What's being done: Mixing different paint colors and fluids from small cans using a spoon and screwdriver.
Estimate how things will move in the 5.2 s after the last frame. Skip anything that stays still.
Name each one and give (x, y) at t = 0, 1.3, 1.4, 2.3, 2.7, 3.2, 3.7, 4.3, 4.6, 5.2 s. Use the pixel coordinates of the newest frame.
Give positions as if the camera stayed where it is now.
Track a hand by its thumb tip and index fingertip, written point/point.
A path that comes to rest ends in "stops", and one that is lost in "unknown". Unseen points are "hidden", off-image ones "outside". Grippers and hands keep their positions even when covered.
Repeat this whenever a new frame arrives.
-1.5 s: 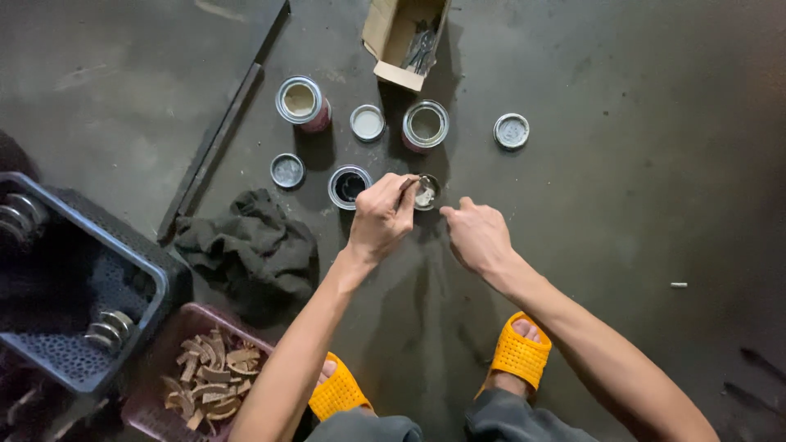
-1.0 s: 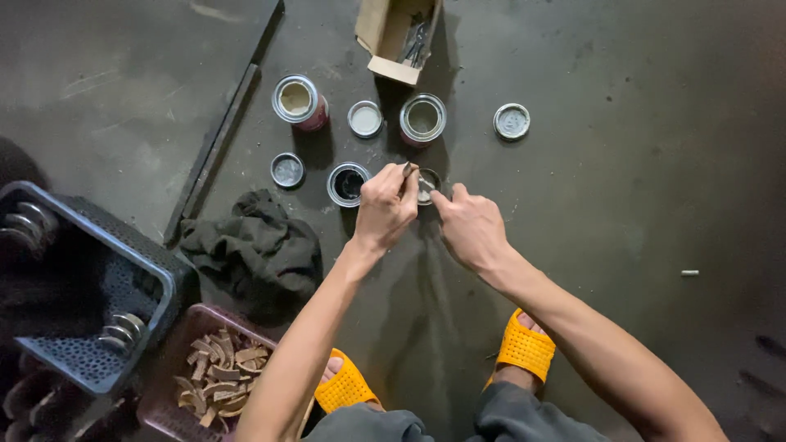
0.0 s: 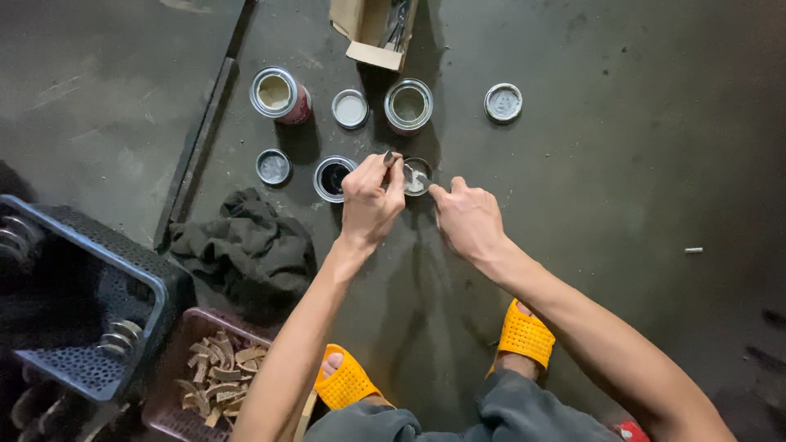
metal spoon: (402, 165) (380, 174) (378, 173) (379, 164) (394, 161) (371, 178) (373, 185) (373, 191) (372, 192) (421, 204)
thin flat metal blade: (429, 185) (436, 186) (439, 183) (433, 185) (428, 175) (449, 184) stops
left hand: (399, 164)/(399, 157) (376, 176)/(374, 170) (376, 175)/(374, 169) (374, 166)/(373, 161) (390, 166)/(390, 159) (365, 182)/(365, 175) (368, 190)/(367, 182) (369, 197)/(366, 188) (368, 197)/(365, 189) (421, 239)/(417, 208)
right hand: (440, 210)/(434, 193) (445, 206)/(436, 189) (446, 201)/(439, 186) (443, 198)/(435, 185) (437, 194)/(429, 180) (455, 193)/(456, 182) (448, 195)/(453, 182) (449, 192)/(454, 179) (447, 194)/(455, 174) (429, 213)/(420, 197)

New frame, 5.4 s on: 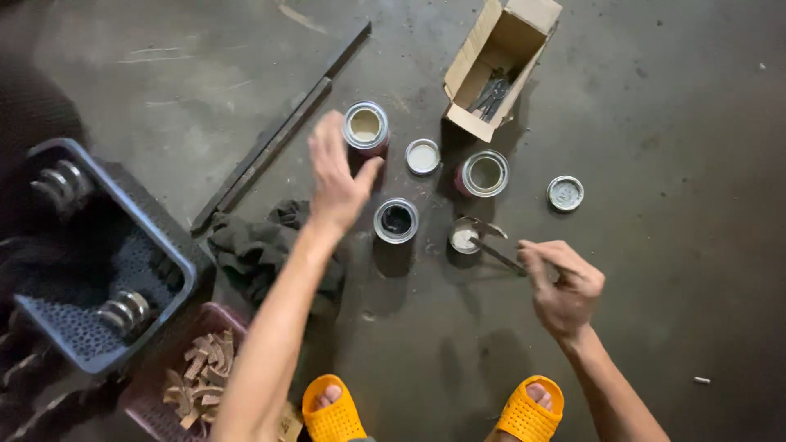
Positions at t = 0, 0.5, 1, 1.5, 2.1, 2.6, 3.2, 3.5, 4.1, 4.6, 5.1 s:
metal spoon: (526, 247) (546, 244) (600, 282) (488, 386) (472, 326) (473, 266) (516, 198) (540, 183) (496, 212) (477, 217) (480, 227)
red can of cream-colored paste: (366, 130) (354, 122) (403, 252) (435, 298) (434, 294) (434, 283) (415, 218) (373, 132) stops
left hand: (383, 163)/(336, 115) (383, 134)/(339, 99) (427, 273)/(390, 214) (439, 317)/(440, 264) (435, 311)/(439, 260) (433, 298)/(436, 252) (426, 242)/(408, 184) (388, 152)/(362, 107) (499, 222)/(500, 208) (483, 223)/(479, 218) (485, 233)/(475, 232)
right hand: (523, 253)/(522, 248) (583, 245)/(564, 243) (650, 298)/(618, 289) (488, 404)/(489, 383) (470, 343)/(464, 330) (481, 243)/(479, 264) (560, 169)/(533, 188) (588, 163)/(561, 173) (495, 221)/(505, 212) (502, 270)/(505, 256) (508, 265)/(498, 241)

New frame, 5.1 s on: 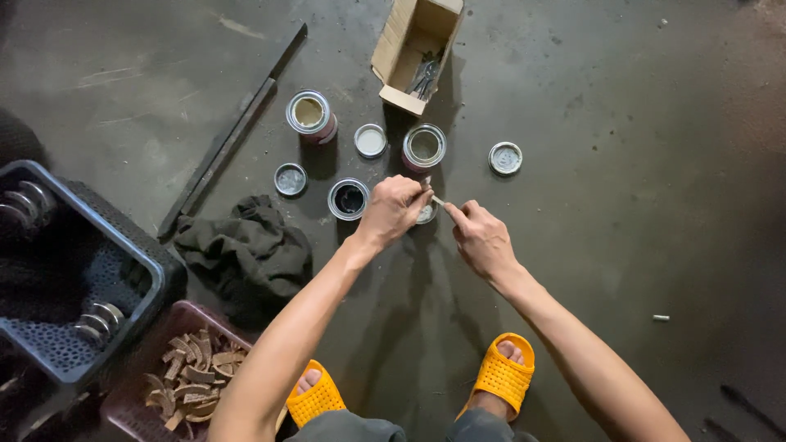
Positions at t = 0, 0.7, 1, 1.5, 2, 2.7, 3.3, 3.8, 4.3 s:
thin flat metal blade: (450, 209) (442, 216) (437, 219) (439, 217) (439, 218) (436, 217) (427, 217) (437, 220) (432, 211)
left hand: (430, 195)/(422, 196) (426, 204)/(426, 195) (422, 205)/(423, 196) (415, 203)/(416, 192) stops
right hand: (460, 227)/(447, 205) (447, 231)/(436, 211) (448, 240)/(435, 218) (449, 236)/(438, 217) (451, 241)/(439, 222) (444, 237)/(437, 222) (438, 238)/(431, 222) (443, 244)/(443, 235) (443, 239)/(436, 216)

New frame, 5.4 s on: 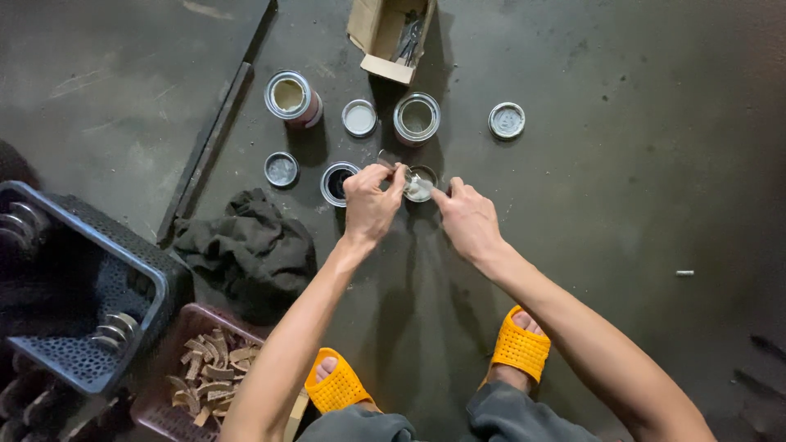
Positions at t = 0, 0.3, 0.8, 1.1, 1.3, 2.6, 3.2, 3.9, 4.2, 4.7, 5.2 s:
right hand: (446, 211)/(433, 194) (450, 209)/(438, 195) (442, 216)/(436, 198) (448, 217)/(437, 197) (445, 219)/(446, 208) (453, 210)/(445, 200) (454, 211)/(443, 196) (447, 217)/(440, 194) (451, 218)/(448, 202) (439, 211)/(435, 191) (443, 220)/(444, 209)

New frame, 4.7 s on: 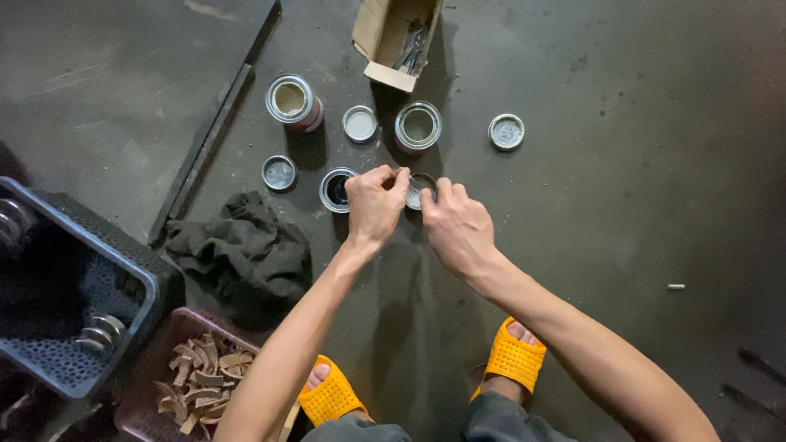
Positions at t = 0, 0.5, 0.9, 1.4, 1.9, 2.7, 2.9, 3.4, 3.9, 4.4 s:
metal spoon: (408, 177) (402, 177) (403, 176) (387, 172) (365, 201) (361, 211) (364, 211) (358, 217) (364, 211) (368, 213)
thin flat metal blade: (432, 197) (429, 199) (433, 197) (451, 199) (455, 201) (444, 205) (444, 208) (432, 199) (451, 211) (441, 222)
left hand: (405, 169)/(400, 178) (400, 167)/(396, 176) (402, 168)/(396, 177) (386, 173)/(387, 169) (359, 201)/(369, 194) (352, 211)/(361, 203) (355, 213)/(361, 205) (351, 219)/(357, 211) (357, 214)/(361, 205) (359, 217)/(362, 208)
right hand: (437, 215)/(433, 195) (441, 224)/(441, 213) (448, 221)/(446, 212) (467, 217)/(456, 198) (467, 217)/(464, 207) (451, 225)/(447, 210) (453, 221)/(454, 211) (442, 212)/(442, 208) (454, 220)/(456, 212) (444, 228)/(444, 220)

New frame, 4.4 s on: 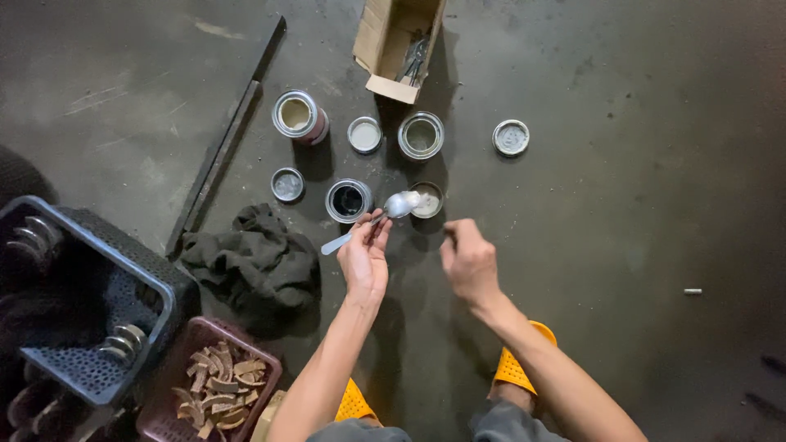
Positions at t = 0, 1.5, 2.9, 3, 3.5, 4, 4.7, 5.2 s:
thin flat metal blade: (447, 230) (417, 223) (444, 214) (454, 202) (450, 222) (418, 230) (450, 202) (452, 229)
right hand: (450, 236)/(450, 228) (431, 245)/(431, 236) (448, 225)/(449, 214) (463, 216)/(464, 209) (455, 229)/(456, 219) (429, 250)/(431, 237) (458, 220)/(459, 209) (452, 230)/(453, 221)

